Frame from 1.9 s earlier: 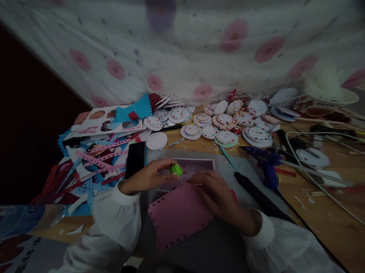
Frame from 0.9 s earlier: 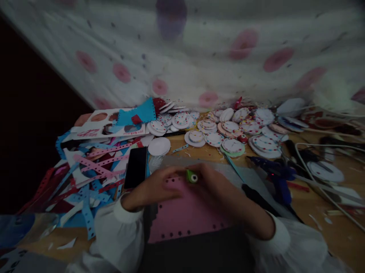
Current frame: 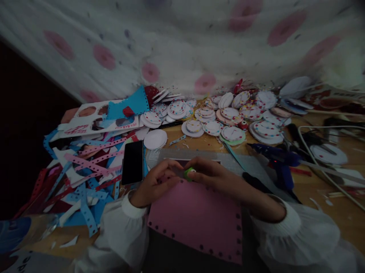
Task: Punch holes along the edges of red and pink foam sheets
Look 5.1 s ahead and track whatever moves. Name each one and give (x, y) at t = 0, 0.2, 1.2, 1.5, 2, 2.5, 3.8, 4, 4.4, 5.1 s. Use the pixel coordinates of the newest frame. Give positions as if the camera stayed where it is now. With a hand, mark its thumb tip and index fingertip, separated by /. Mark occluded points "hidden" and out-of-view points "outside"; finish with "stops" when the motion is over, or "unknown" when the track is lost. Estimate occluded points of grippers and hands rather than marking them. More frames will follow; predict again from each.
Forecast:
pink foam sheet with punched edges: (197, 218) (196, 219) (195, 223) (194, 222) (191, 220) (192, 225) (193, 228) (193, 226) (194, 227) (193, 220)
small green hole punch: (190, 174) (190, 174) (189, 183) (188, 182) (187, 183) (187, 184) (187, 181) (188, 182) (188, 182) (191, 184)
left hand: (181, 178)/(181, 169) (182, 179)/(181, 171) (182, 180)/(180, 172) (181, 179)/(180, 172) (179, 180)/(179, 172) (179, 183)/(180, 174) (178, 182)/(180, 174) (178, 181)/(180, 173) (178, 182)/(181, 175) (175, 181)/(176, 177)
right hand: (188, 174)/(184, 172) (188, 177)/(183, 174) (185, 190)/(179, 185) (185, 190)/(178, 183) (182, 193)/(176, 181) (183, 192)/(177, 182) (185, 195)/(185, 190) (186, 196)/(190, 192) (187, 193)/(191, 192) (191, 196)/(196, 192)

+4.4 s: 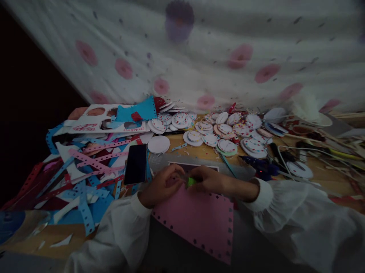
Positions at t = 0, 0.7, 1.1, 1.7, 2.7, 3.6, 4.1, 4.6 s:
pink foam sheet with punched edges: (197, 221) (196, 211) (198, 213) (194, 210) (195, 207) (195, 206) (195, 202) (196, 220)
small green hole punch: (192, 182) (195, 183) (195, 186) (199, 184) (200, 185) (198, 186) (201, 172) (200, 179)
left hand: (183, 181)/(186, 176) (181, 181)/(182, 177) (180, 181)/(181, 177) (179, 181)/(179, 177) (179, 180)/(179, 177) (179, 180)/(179, 177) (180, 180)/(179, 178) (171, 201)/(181, 191)
right hand: (191, 192)/(193, 191) (195, 194)/(199, 191) (194, 195)/(195, 193) (199, 193)/(203, 194) (199, 195)/(202, 192) (197, 195)/(199, 192) (199, 179)/(199, 180) (197, 189)/(196, 180)

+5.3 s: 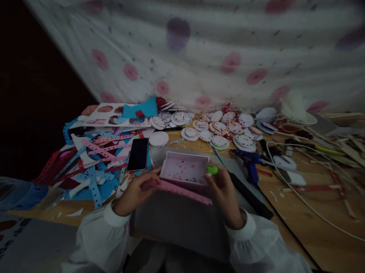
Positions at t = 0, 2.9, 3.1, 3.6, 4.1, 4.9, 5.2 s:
pink foam sheet with punched edges: (181, 191) (118, 106) stops
small green hole punch: (212, 170) (203, 165) (204, 162) (202, 150) (202, 150) hidden hidden
shallow white box: (185, 170) (195, 156) (189, 153) (187, 146) stops
black smartphone: (139, 154) (139, 154) (141, 145) (139, 149) (117, 137) (114, 122) (114, 122)
left hand: (160, 187)/(160, 187) (176, 150)/(185, 144) (151, 156)/(157, 149) (148, 155)/(134, 146) (125, 146)/(114, 135) (160, 148)/(161, 139) (153, 141)/(159, 137)
right hand: (208, 176)/(211, 164) (198, 167)/(201, 159) (198, 162)/(203, 156) (195, 152)/(201, 145) (196, 151)/(201, 144) (209, 164)/(209, 157) (204, 164)/(204, 152)

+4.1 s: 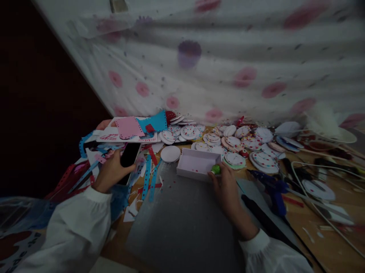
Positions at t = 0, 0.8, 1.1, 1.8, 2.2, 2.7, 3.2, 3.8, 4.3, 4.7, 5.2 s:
small green hole punch: (216, 170) hidden hidden hidden hidden (228, 182) stops
black smartphone: (129, 158) (124, 165) stops
white sheet with rectangular cutout: hidden hidden hidden hidden hidden (141, 134) (131, 145) (195, 212) (195, 234) (190, 226) (190, 226)
left hand: (136, 163)/(125, 151) (170, 164)/(171, 155) (164, 158)/(169, 152) unknown
right hand: (210, 173)/(215, 163) (225, 187)/(224, 179) (219, 187)/(219, 174) (219, 190)/(216, 175) (221, 192)/(216, 175) (218, 192)/(216, 173) (213, 190)/(215, 173) (239, 224)/(233, 224) (238, 244)/(226, 241) (234, 234)/(220, 230) (223, 234)/(209, 212)

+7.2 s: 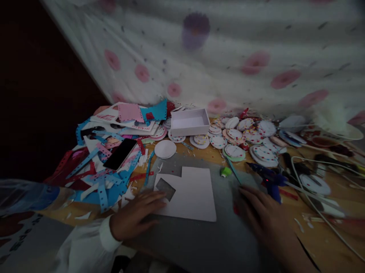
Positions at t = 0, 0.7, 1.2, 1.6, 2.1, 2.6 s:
long black tool: hidden (262, 211) (318, 242) (323, 236) stops
left hand: (155, 218)/(167, 203) (163, 163)/(168, 158) (182, 158)/(186, 152) (177, 156)/(182, 147) (167, 167)/(174, 157) (158, 161)/(163, 153)
right hand: (243, 204)/(237, 190) (269, 231)/(267, 213) (328, 266)/(326, 250) (325, 255)/(325, 236) (313, 185)/(315, 187) outside

